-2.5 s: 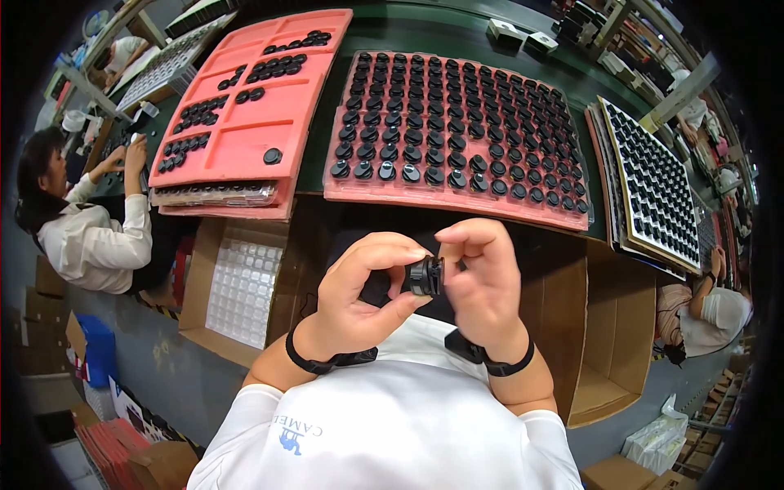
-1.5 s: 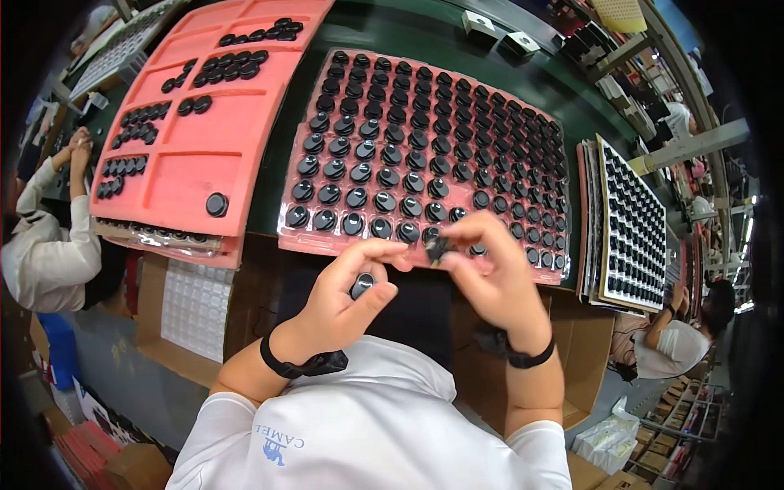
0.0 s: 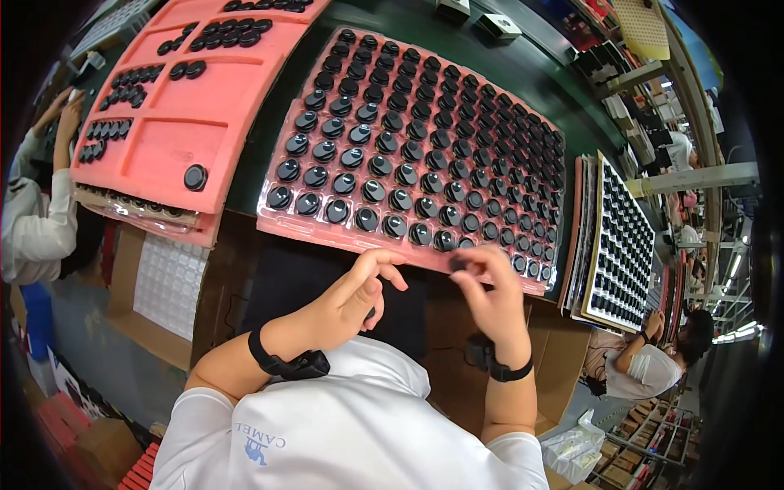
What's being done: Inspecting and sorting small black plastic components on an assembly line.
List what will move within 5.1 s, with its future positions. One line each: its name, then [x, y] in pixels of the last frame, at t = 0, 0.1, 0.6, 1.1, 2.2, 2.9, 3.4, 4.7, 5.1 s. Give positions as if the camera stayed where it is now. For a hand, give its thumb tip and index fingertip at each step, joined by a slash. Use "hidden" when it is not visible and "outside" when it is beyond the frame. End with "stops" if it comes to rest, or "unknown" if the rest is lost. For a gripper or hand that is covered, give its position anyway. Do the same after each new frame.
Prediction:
black round component: [461, 262] [470, 249] [431, 313] [437, 328] [449, 267] [451, 291] [428, 260] [434, 269] [432, 267]
black oval cap: hidden hidden hidden [456, 335] [489, 263] [467, 247] [468, 256] [446, 266] [446, 264]
left hand: [373, 279]/[400, 259] [379, 274]/[403, 261] [421, 300]/[426, 307] [433, 352]/[445, 308] [442, 297]/[450, 250] [436, 311]/[457, 272] [423, 292]/[428, 245] [429, 299]/[431, 253] [428, 299]/[429, 251]
right hand: [449, 285]/[456, 266] [476, 264]/[483, 248] [446, 318]/[450, 303] [439, 338]/[459, 307] [516, 255]/[484, 244] [490, 242]/[458, 239] [489, 258]/[466, 247] [462, 272]/[461, 244] [456, 287]/[455, 249]

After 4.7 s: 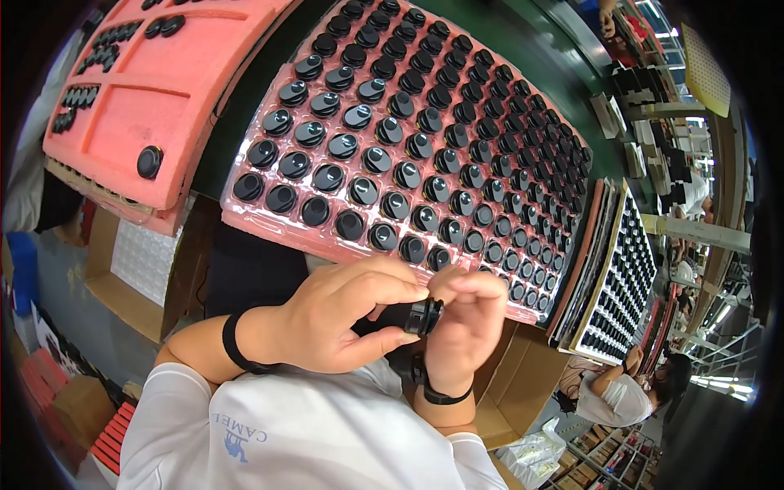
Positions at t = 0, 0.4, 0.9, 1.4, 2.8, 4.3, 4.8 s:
black round component: [418, 316] [417, 312] [458, 291] [467, 270] stops
black round component: [473, 241] [473, 241] [473, 241] [473, 241] [473, 241] [412, 306] [418, 306]
black oval cap: [434, 316] [434, 313] [470, 291] [468, 268] stops
left hand: [407, 337]/[419, 292] [407, 337]/[416, 286] [406, 332]/[422, 268] [368, 287]/[412, 260] [392, 326]/[423, 251] [394, 330]/[420, 285] [402, 314]/[430, 280]
right hand: [453, 321]/[457, 282] [442, 337]/[449, 283] [456, 300]/[476, 278] [472, 279]/[482, 266] [389, 323]/[396, 302] [423, 324]/[418, 298] [442, 315]/[430, 278]

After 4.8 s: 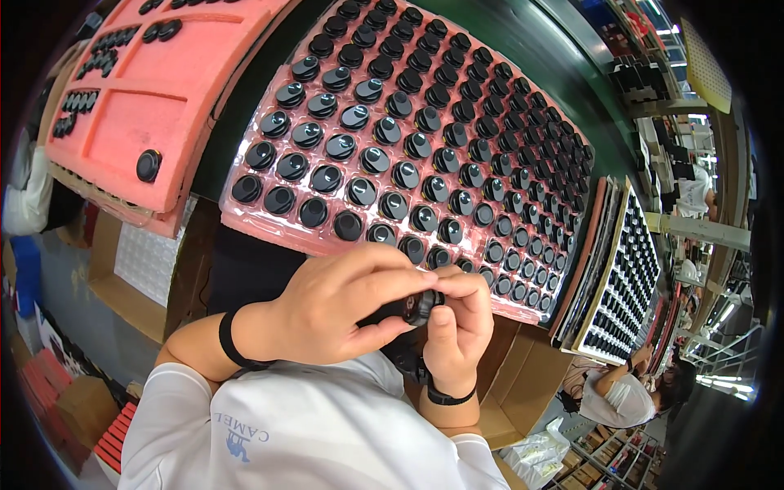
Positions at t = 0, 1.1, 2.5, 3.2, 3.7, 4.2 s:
black round component: [418, 307] [411, 336] [418, 312] [419, 312] [415, 308] [421, 299]
black oval cap: [436, 300] [425, 423] [433, 309] [433, 306] stops
left hand: [401, 315]/[428, 281] [389, 359]/[424, 313] [407, 331]/[417, 291] [405, 327]/[418, 288] [407, 329]/[415, 282] [407, 330]/[417, 270]
right hand: [440, 316]/[429, 279] [431, 459]/[431, 415] [468, 315]/[449, 283] [449, 305]/[444, 283] [459, 337]/[455, 273] [426, 316]/[441, 284]

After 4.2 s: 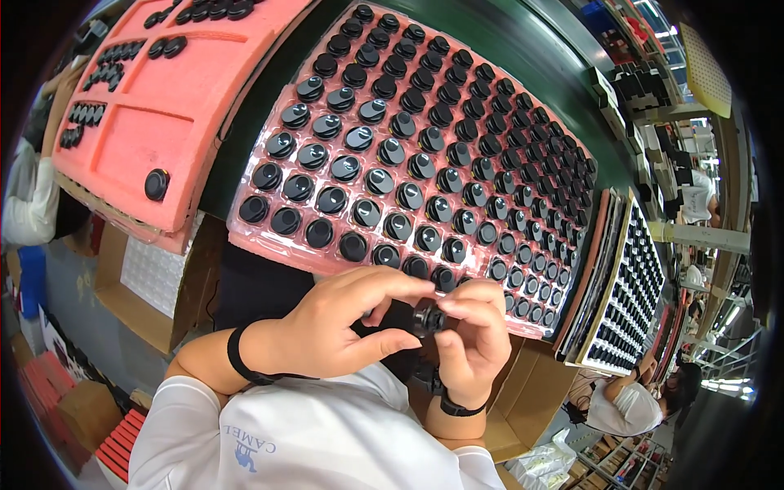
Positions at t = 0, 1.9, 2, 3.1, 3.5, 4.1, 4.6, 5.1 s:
black round component: [425, 318] [477, 259] stops
black round component: [486, 233] [489, 233] [490, 233] [398, 324] [401, 314] [408, 314] [410, 323] [411, 327]
black oval cap: [436, 320] [478, 258] stops
black oval cap: hidden hidden hidden [395, 313] [443, 317] [416, 312] [421, 324] [425, 321]
left hand: [411, 349]/[421, 291] [371, 310]/[409, 268] [372, 310]/[409, 270] [391, 333]/[413, 310] [401, 340]/[410, 295] [406, 338]/[417, 289] [405, 347]/[418, 299] [404, 352]/[420, 304]
right hand: [430, 336]/[445, 304] [496, 251]/[507, 234] [496, 251]/[507, 234] [408, 328]/[416, 303] [485, 313]/[452, 301] [443, 322]/[442, 291] [432, 325]/[441, 292] [443, 335]/[453, 295]

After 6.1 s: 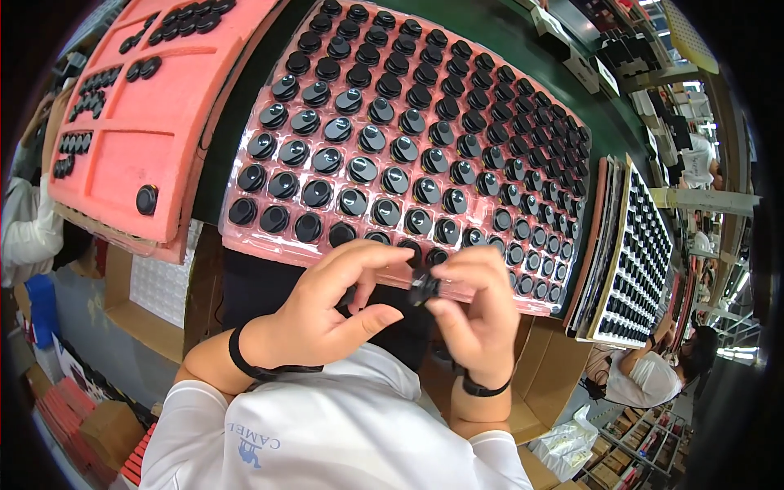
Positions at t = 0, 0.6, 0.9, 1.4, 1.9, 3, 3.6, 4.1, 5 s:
black round component: [421, 288] [480, 213] stops
black round component: [488, 275] [488, 275] [488, 275] [488, 275] [487, 276] [380, 336] [359, 377] [358, 391] [363, 342]
black oval cap: [432, 288] [481, 212] stops
black oval cap: hidden hidden hidden [432, 303] hidden [438, 345] [380, 377] [376, 393] [377, 345]
left hand: [398, 320]/[404, 260] [338, 280]/[394, 248] [336, 265]/[399, 244] [356, 287]/[400, 264] [368, 302]/[395, 285] [371, 357]/[385, 316] [351, 381]/[355, 357] [351, 392]/[356, 369] [355, 357]/[362, 309]
right hand: [426, 302]/[442, 271] [491, 222]/[498, 203] [456, 268]/[461, 241] [420, 311]/[426, 290] [487, 289]/[500, 264] [454, 348]/[426, 314] [387, 371]/[378, 346] [386, 384]/[381, 356] [368, 359]/[380, 323]

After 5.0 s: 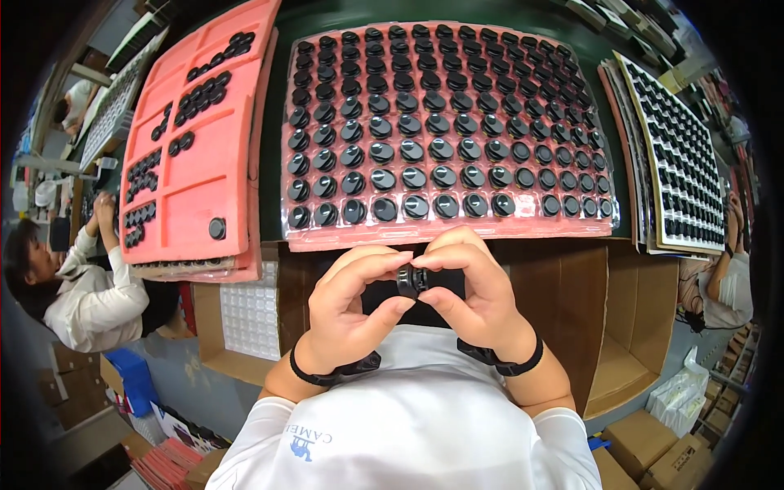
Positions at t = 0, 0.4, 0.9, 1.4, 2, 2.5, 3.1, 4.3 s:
black round component: [408, 281] [520, 209] [527, 206] [528, 205] [528, 205] [528, 205] [528, 205] hidden
black oval cap: [420, 279] [524, 209] [528, 205] [528, 204] [528, 204] [528, 204] [528, 204] hidden
left hand: [411, 304]/[402, 254] [388, 276]/[384, 235] [386, 269]/[388, 238] [382, 286]/[383, 259] [330, 301]/[328, 281] [346, 283]/[346, 262] [314, 276]/[314, 251] unknown
right hand: [420, 299]/[421, 262] [525, 226]/[532, 206] [531, 220]/[536, 202] [535, 235]/[538, 218] [543, 218]/[548, 201] [528, 234]/[532, 206] [529, 226]/[531, 204] unknown

